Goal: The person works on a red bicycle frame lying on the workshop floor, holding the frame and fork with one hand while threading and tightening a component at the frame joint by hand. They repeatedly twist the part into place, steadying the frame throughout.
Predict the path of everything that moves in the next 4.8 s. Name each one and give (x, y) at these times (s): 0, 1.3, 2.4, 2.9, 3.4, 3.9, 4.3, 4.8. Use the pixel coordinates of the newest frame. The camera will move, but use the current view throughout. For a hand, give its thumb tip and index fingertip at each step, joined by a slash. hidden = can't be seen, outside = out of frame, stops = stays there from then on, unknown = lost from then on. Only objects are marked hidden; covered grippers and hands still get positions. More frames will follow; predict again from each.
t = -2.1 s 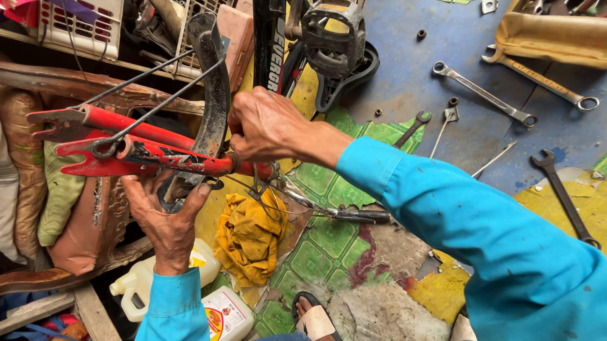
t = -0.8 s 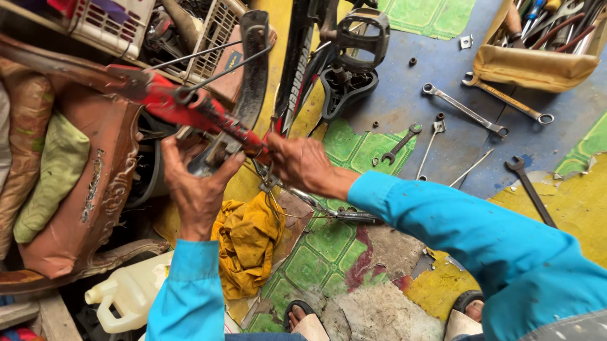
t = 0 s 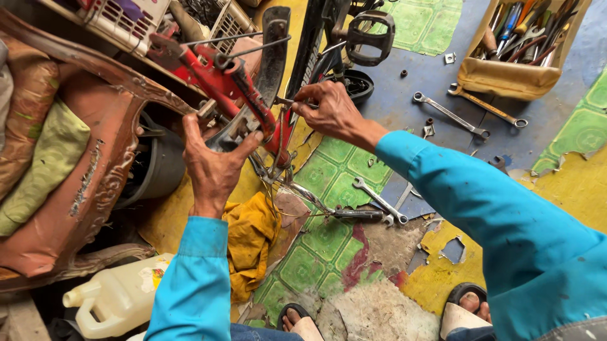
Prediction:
red bicycle fork with black fender: (237, 87) (213, 114) (219, 112) (217, 114) stops
small silver wrench: (287, 101) hidden hidden (266, 130) (262, 140) (261, 139) (258, 141) (257, 142)
left hand: (260, 130)/(216, 116) (243, 151)/(198, 123) (247, 150)/(205, 122) (243, 151)/(201, 124) (243, 152)/(202, 129) (246, 148)/(202, 120) (241, 146)/(204, 121) (241, 143)/(204, 111)
right hand: (296, 104)/(294, 100) (278, 112)/(279, 115) (280, 117)/(277, 119) (276, 127)/(280, 144) (274, 139)/(271, 159) (271, 141)/(272, 160) (267, 143)/(271, 154) (270, 144)/(274, 158)

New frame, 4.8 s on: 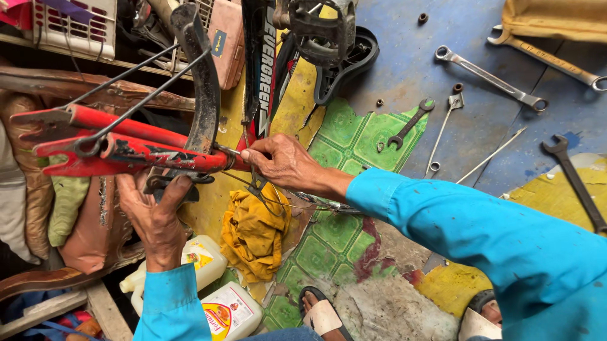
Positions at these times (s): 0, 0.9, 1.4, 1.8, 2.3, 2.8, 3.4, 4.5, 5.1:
small silver wrench: (230, 151) (228, 150) (229, 148) (226, 148) (230, 147) (240, 144) (231, 146) (245, 146) (240, 145)
left hand: (189, 178)/(144, 144) (173, 173)/(152, 150) (193, 177)/(147, 150) (201, 179)/(148, 154) (171, 169)/(151, 143) (181, 173)/(143, 139) (201, 177)/(154, 159) (188, 174)/(152, 149) (202, 178)/(152, 154)
right hand: (244, 152)/(256, 162) (242, 151)/(255, 159) (240, 147)/(257, 160) (235, 148)/(248, 156) (242, 149)/(268, 160) (258, 147)/(266, 154) (244, 147)/(262, 164) (262, 151)/(266, 153) (255, 149)/(260, 148)

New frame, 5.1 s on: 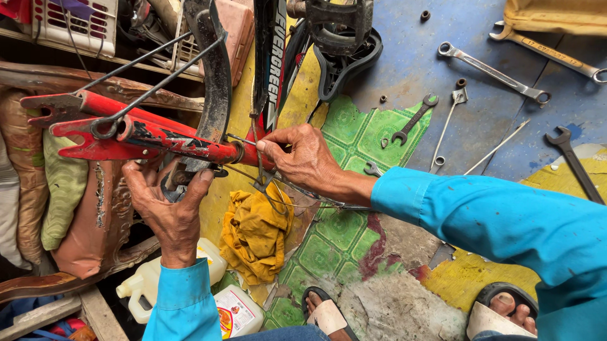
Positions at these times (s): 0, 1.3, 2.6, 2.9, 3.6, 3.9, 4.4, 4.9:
left hand: (208, 172)/(155, 148) (181, 161)/(158, 136) (201, 169)/(158, 147) (182, 161)/(158, 138) (208, 171)/(157, 149) (213, 170)/(157, 150) (208, 172)/(158, 149) (190, 168)/(150, 135)
right hand: (261, 144)/(264, 144) (256, 148)/(262, 158) (254, 147)/(266, 154) (254, 142)/(261, 134) (259, 147)/(264, 149) (253, 144)/(262, 147) (253, 150)/(266, 153) (266, 150)/(270, 154)

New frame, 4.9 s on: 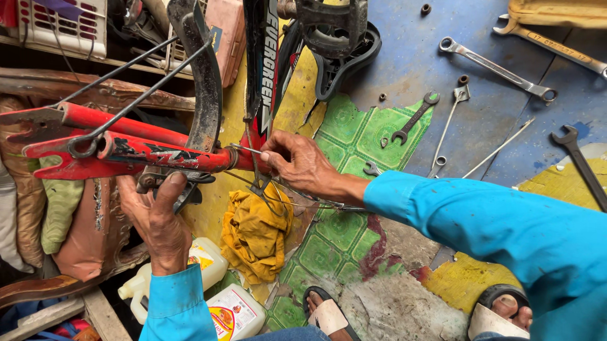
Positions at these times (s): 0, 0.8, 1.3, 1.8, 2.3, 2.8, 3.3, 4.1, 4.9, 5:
small silver wrench: (248, 149) (228, 145) (235, 145) (239, 143) (230, 145) (237, 146) (249, 140) (234, 147) (240, 140) (238, 142)
left hand: (180, 176)/(138, 141) (203, 181)/(145, 159) (179, 174)/(138, 143) (199, 178)/(148, 159) (204, 180)/(148, 163) (191, 174)/(142, 153) (184, 175)/(152, 159) (204, 181)/(146, 162) (195, 179)/(150, 159) (201, 180)/(148, 161)
right hand: (261, 153)/(265, 156) (243, 149)/(251, 150) (247, 149)/(262, 150) (254, 149)/(264, 151) (242, 148)/(255, 146) (247, 152)/(265, 152) (266, 147)/(274, 143) (252, 158)/(253, 152) (259, 148)/(263, 139) (253, 151)/(258, 142)

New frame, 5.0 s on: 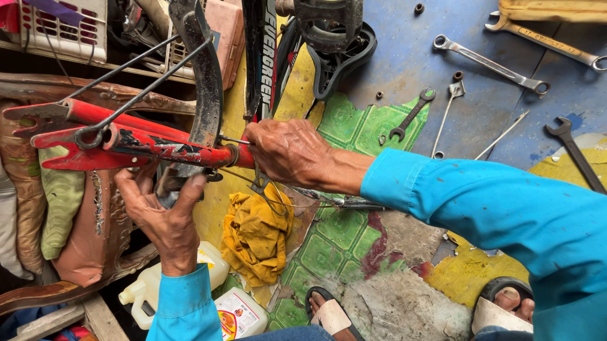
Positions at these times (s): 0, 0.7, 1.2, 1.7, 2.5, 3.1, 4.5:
left hand: (202, 177)/(149, 159) (194, 175)/(148, 156) (185, 174)/(144, 148) (205, 178)/(147, 159) (207, 180)/(150, 162) (206, 178)/(146, 159) (180, 172)/(146, 150)
right hand: (253, 148)/(258, 140) (255, 157)/(254, 147) (265, 151)/(267, 142) (248, 146)/(256, 140) (242, 147)/(251, 142) (242, 150)/(252, 145) (266, 157)/(265, 144)

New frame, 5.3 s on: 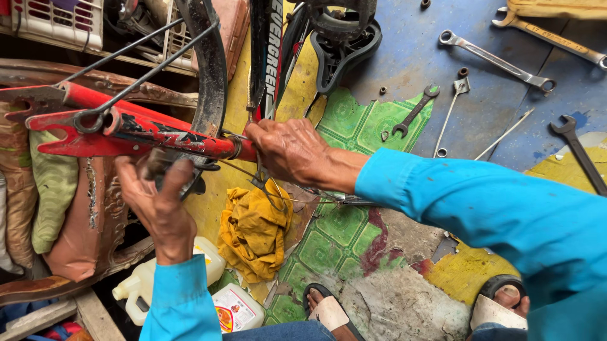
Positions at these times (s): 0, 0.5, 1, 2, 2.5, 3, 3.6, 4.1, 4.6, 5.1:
left hand: (190, 161)/(148, 143) (187, 164)/(147, 140) (207, 169)/(148, 149) (191, 165)/(151, 146) (198, 165)/(150, 144) (199, 167)/(147, 147) (179, 160)/(147, 136) (202, 167)/(148, 149) (173, 160)/(144, 131) (185, 164)/(148, 141)
right hand: (260, 148)/(256, 138) (268, 145)/(270, 136) (256, 142)/(260, 135) (267, 148)/(267, 138) (263, 148)/(264, 134) (253, 142)/(260, 138) (270, 147)/(264, 134) (256, 143)/(262, 137) (257, 145)/(256, 133) (258, 141)/(262, 134)

